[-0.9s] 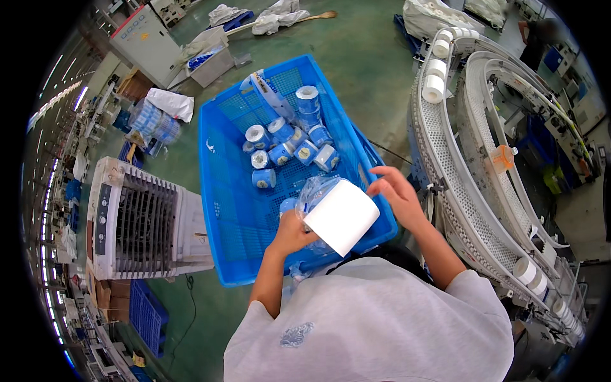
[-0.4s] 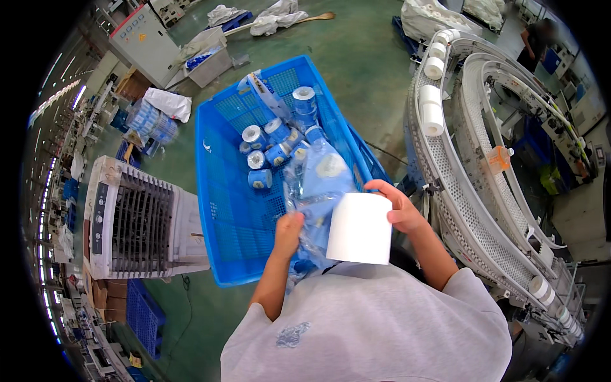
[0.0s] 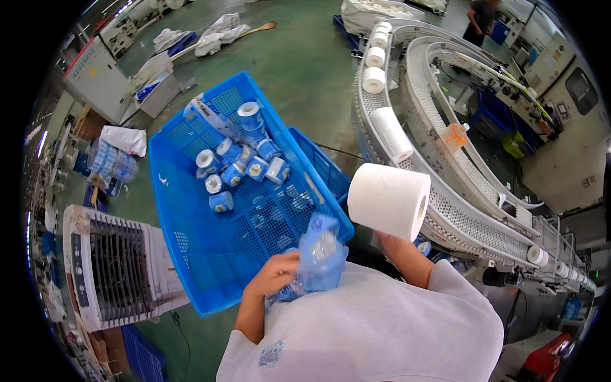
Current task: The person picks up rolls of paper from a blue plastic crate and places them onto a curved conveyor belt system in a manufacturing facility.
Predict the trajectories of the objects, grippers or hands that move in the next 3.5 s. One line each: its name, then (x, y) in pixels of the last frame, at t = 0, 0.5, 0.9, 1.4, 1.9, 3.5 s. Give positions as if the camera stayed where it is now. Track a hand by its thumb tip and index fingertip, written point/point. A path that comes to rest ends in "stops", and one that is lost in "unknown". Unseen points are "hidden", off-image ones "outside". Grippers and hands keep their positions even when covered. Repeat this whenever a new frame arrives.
white paper roll: (389, 201) (423, 163) (422, 167) (443, 193) (443, 193) hidden
blue and clear plastic wrapper: (318, 258) (334, 265) (323, 258) (370, 235) (403, 230) hidden
left hand: (298, 275)/(308, 261) (319, 294)/(329, 270) (307, 266)/(311, 267) (359, 234)/(359, 232) (384, 203)/(384, 199) (183, 245)/(175, 250)
right hand: (394, 190)/(372, 178) (440, 172)/(427, 161) (433, 168)/(443, 168) (414, 197)/(409, 184) (416, 227)/(410, 224) (323, 156)/(326, 149)

